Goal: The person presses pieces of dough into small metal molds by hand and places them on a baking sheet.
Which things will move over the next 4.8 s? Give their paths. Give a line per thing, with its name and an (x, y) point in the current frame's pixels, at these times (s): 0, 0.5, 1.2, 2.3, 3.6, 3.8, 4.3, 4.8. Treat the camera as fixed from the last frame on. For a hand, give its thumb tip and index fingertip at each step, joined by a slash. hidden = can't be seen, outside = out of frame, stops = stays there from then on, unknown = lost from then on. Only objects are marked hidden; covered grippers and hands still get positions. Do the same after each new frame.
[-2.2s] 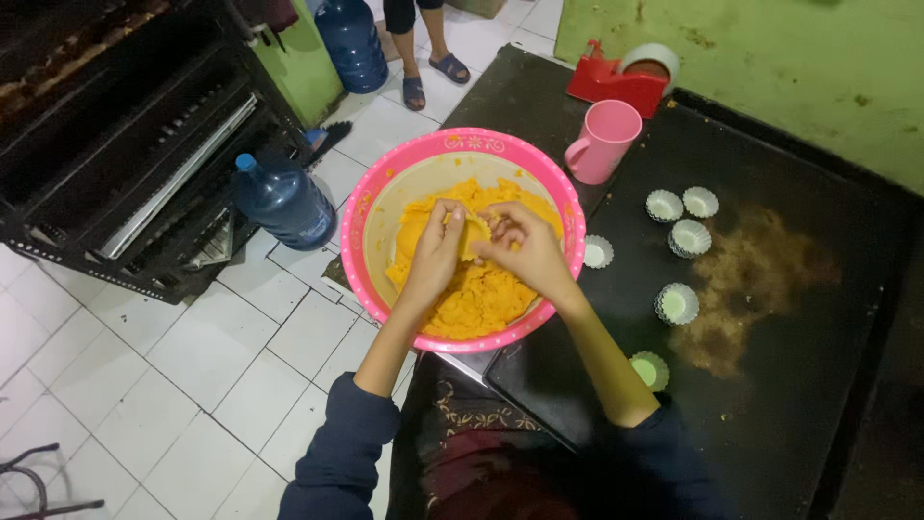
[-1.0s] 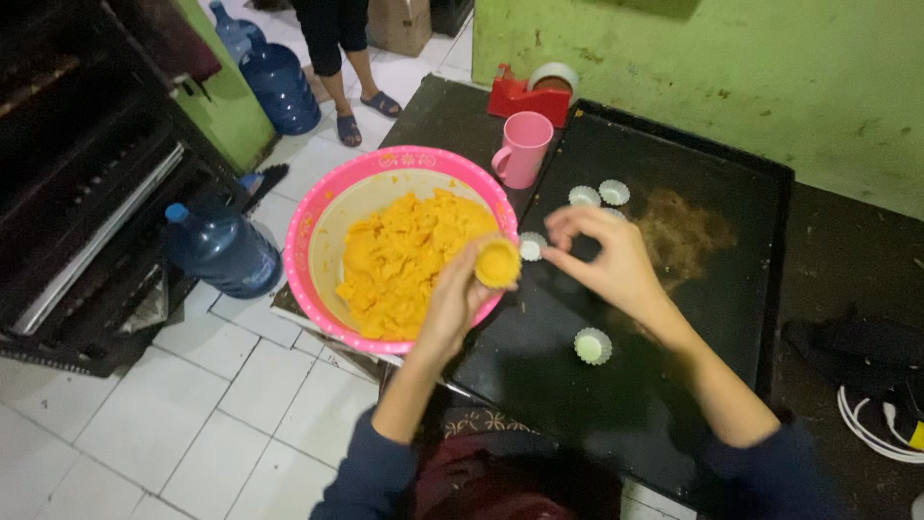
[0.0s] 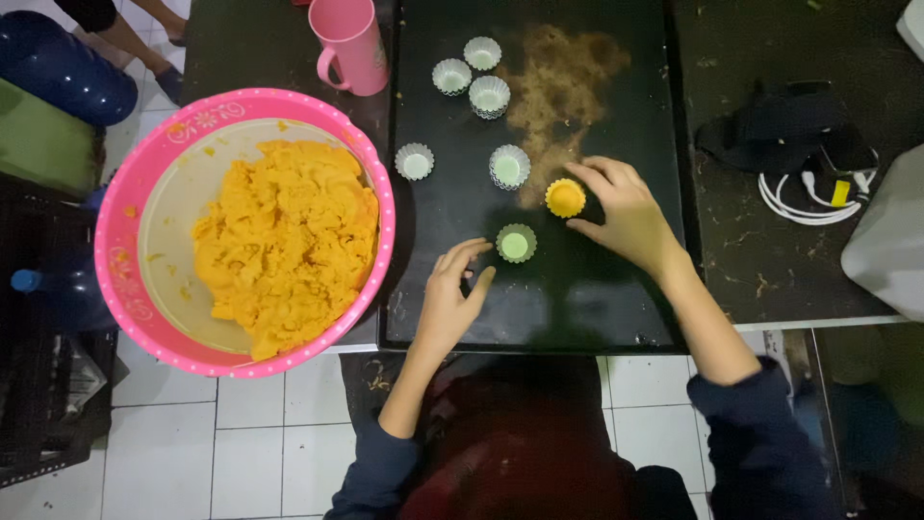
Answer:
small fluted metal mold: (515, 243) (509, 241) hidden (299, 229) (280, 261) (291, 248) (297, 257) (306, 256)
piece of orange dough: hidden hidden hidden (303, 203) (262, 266) (275, 254) (280, 264) (286, 261)
left hand: (492, 269)/(491, 245) (466, 277)/(463, 250) (293, 362)/(293, 344) (261, 245)/(261, 225) (252, 255)/(247, 232) (245, 256)/(257, 221) (250, 253)/(268, 230) (237, 271)/(279, 232)
right hand: (567, 227)/(564, 170) (502, 261)/(483, 229) (357, 235)/(328, 181) (319, 222)/(297, 177) (330, 257)/(319, 216) (310, 224)/(286, 190) (281, 265)/(270, 218) (292, 253)/(297, 246)

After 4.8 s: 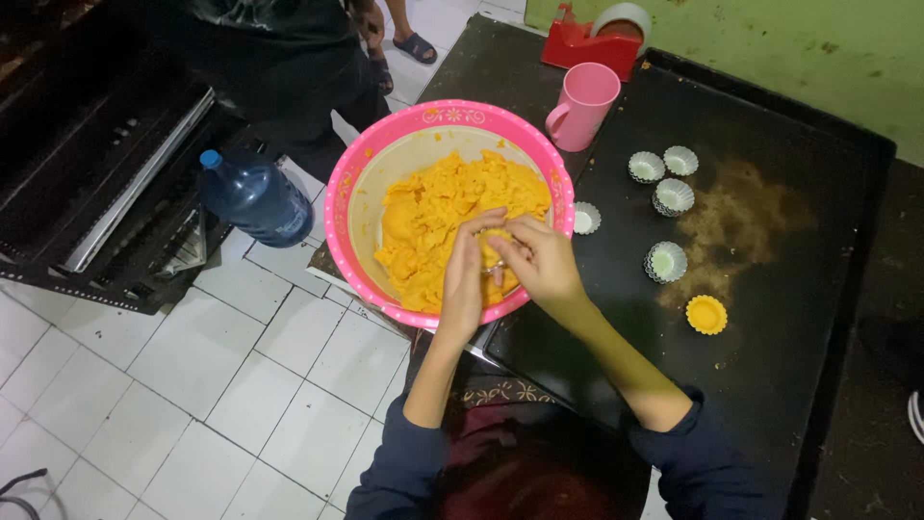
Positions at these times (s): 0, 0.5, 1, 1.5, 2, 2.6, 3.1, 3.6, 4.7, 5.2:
small fluted metal mold: (492, 250) (507, 252) (507, 251) (494, 232) (475, 193) (480, 184) (480, 193) (485, 197) stops
piece of orange dough: (492, 247) (507, 249) (508, 249) (494, 232) (475, 191) (480, 182) (480, 191) (485, 196) stops
left hand: (475, 236)/(503, 223) (495, 241)/(501, 226) (498, 242)/(502, 227) (485, 222)/(487, 208) (475, 189)/(470, 172) (470, 176)/(473, 161) (467, 182)/(471, 166) (469, 191)/(480, 173) (467, 192)/(441, 125) (471, 193)/(460, 131)
right hand: (493, 243)/(496, 240) (507, 242)/(515, 242) (511, 242)/(513, 236) (497, 219)/(497, 217) (478, 177)/(481, 171) (485, 175)/(490, 171) (479, 180)/(489, 170) (480, 184)/(486, 175) stops

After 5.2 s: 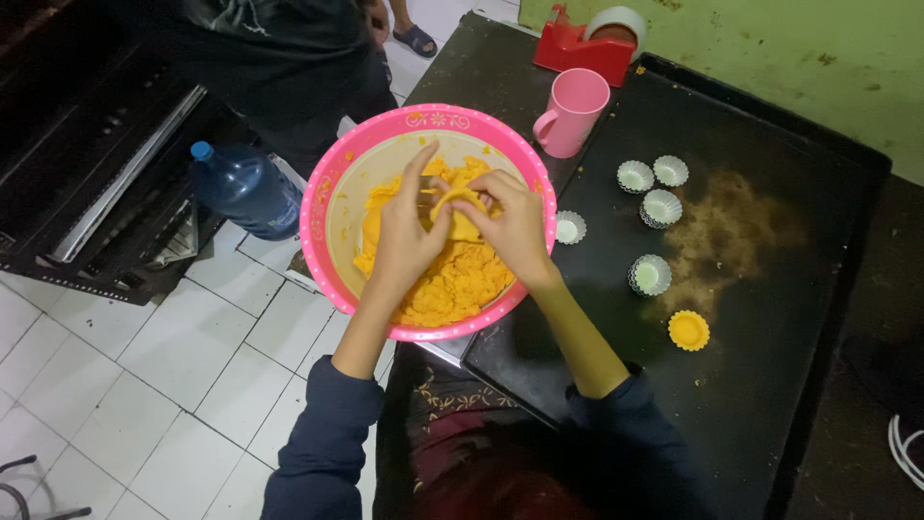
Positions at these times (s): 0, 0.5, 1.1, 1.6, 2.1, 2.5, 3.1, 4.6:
small fluted metal mold: (461, 214) (462, 211) (462, 207) (463, 209) (463, 212) (460, 215) (461, 215) (441, 215)
left hand: (447, 206)/(435, 143) (453, 209)/(452, 153) (446, 204)/(444, 149) (449, 202)/(446, 150) (449, 206)/(450, 153) (447, 207)/(443, 151) (460, 215)/(459, 159) (436, 188)/(442, 192)
right hand: (453, 202)/(467, 188) (460, 195)/(469, 188) (454, 198)/(466, 187) (457, 198)/(468, 185) (457, 198)/(466, 185) (453, 201)/(460, 189) (457, 201)/(463, 190) (439, 226)/(452, 187)

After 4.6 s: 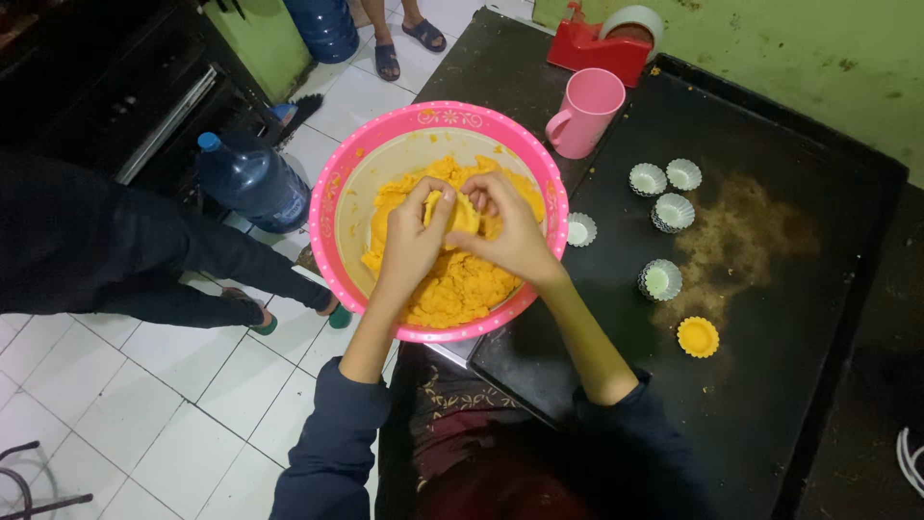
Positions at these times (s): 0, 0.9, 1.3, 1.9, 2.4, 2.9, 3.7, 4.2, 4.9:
left hand: (449, 189)/(455, 193) (431, 189)/(441, 197) (444, 191)/(458, 194) (446, 194)/(458, 197) (446, 193)/(459, 199) (441, 190)/(464, 189) (422, 181)/(466, 193) (466, 210)/(480, 190) (469, 233)/(466, 175)
right hand: (451, 228)/(466, 189) (472, 210)/(467, 192) (482, 195)/(476, 194) (471, 209)/(471, 194) (462, 226)/(468, 194) (495, 185)/(486, 193) (491, 188)/(477, 181) (494, 184)/(486, 198) (469, 206)/(475, 188)

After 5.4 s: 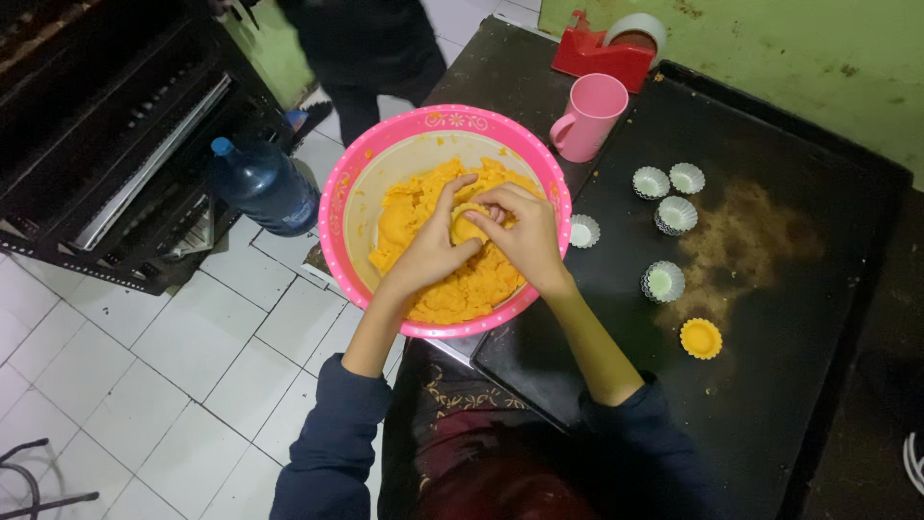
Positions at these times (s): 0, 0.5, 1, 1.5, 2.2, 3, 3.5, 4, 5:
small fluted metal mold: (472, 225) (473, 216) (471, 219) (474, 222) (475, 223) (478, 220) (477, 220) (474, 226) (458, 209)
piece of orange dough: (471, 225) (473, 216) (471, 219) (474, 222) (475, 223) (478, 220) (477, 220) (474, 226) (458, 209)
left hand: (471, 237)/(472, 174) (467, 220)/(463, 182) (460, 212)/(464, 196) (464, 214)/(470, 195) (464, 213)/(462, 194) (464, 214)/(465, 190) (461, 214)/(464, 188) (463, 221)/(468, 188) (449, 197)/(457, 181)
right hand: (464, 212)/(471, 202) (479, 204)/(491, 199) (470, 208)/(479, 200) (473, 207)/(483, 202) (474, 208)/(485, 201) (480, 205)/(489, 199) (474, 209)/(479, 199) (474, 213)/(481, 204) (469, 218)/(477, 192)

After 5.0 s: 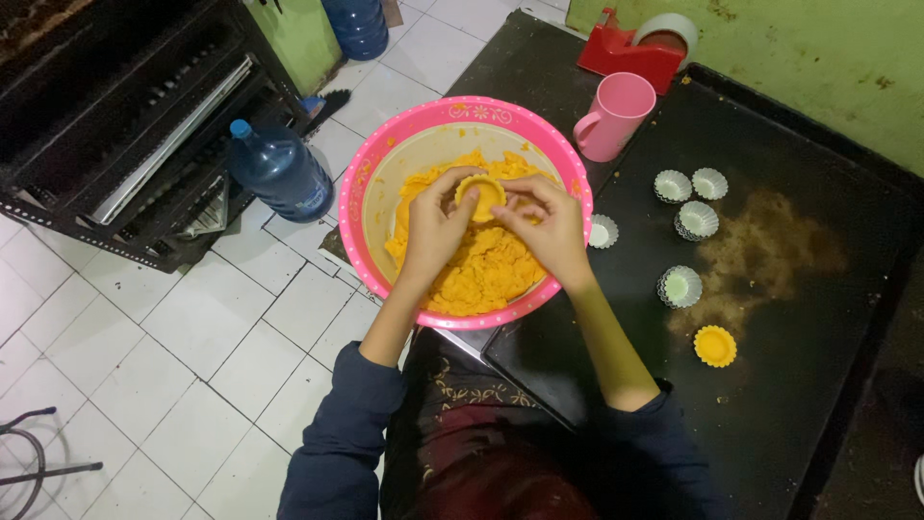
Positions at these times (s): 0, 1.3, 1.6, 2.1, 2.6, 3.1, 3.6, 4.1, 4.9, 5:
small fluted metal mold: (481, 199) (492, 216) (496, 221) (497, 219) (479, 210) stops
piece of orange dough: (481, 199) (492, 216) (496, 221) (497, 219) (479, 210) stops
left hand: (472, 186)/(481, 171) (488, 202)/(500, 186) (494, 210)/(505, 195) (495, 212)/(503, 193) (458, 177)/(465, 186) (468, 177)/(484, 179) (473, 183)/(489, 190) (463, 174)/(482, 189) (463, 176)/(473, 184) (460, 177)/(468, 180)
right hand: (492, 209)/(501, 183) (504, 194)/(503, 191) (503, 194)/(504, 191) (521, 178)/(521, 165) (512, 189)/(503, 178) (484, 216)/(495, 185) (509, 189)/(503, 190) (484, 225)/(496, 197) (503, 199)/(502, 192) (487, 223)/(496, 192)

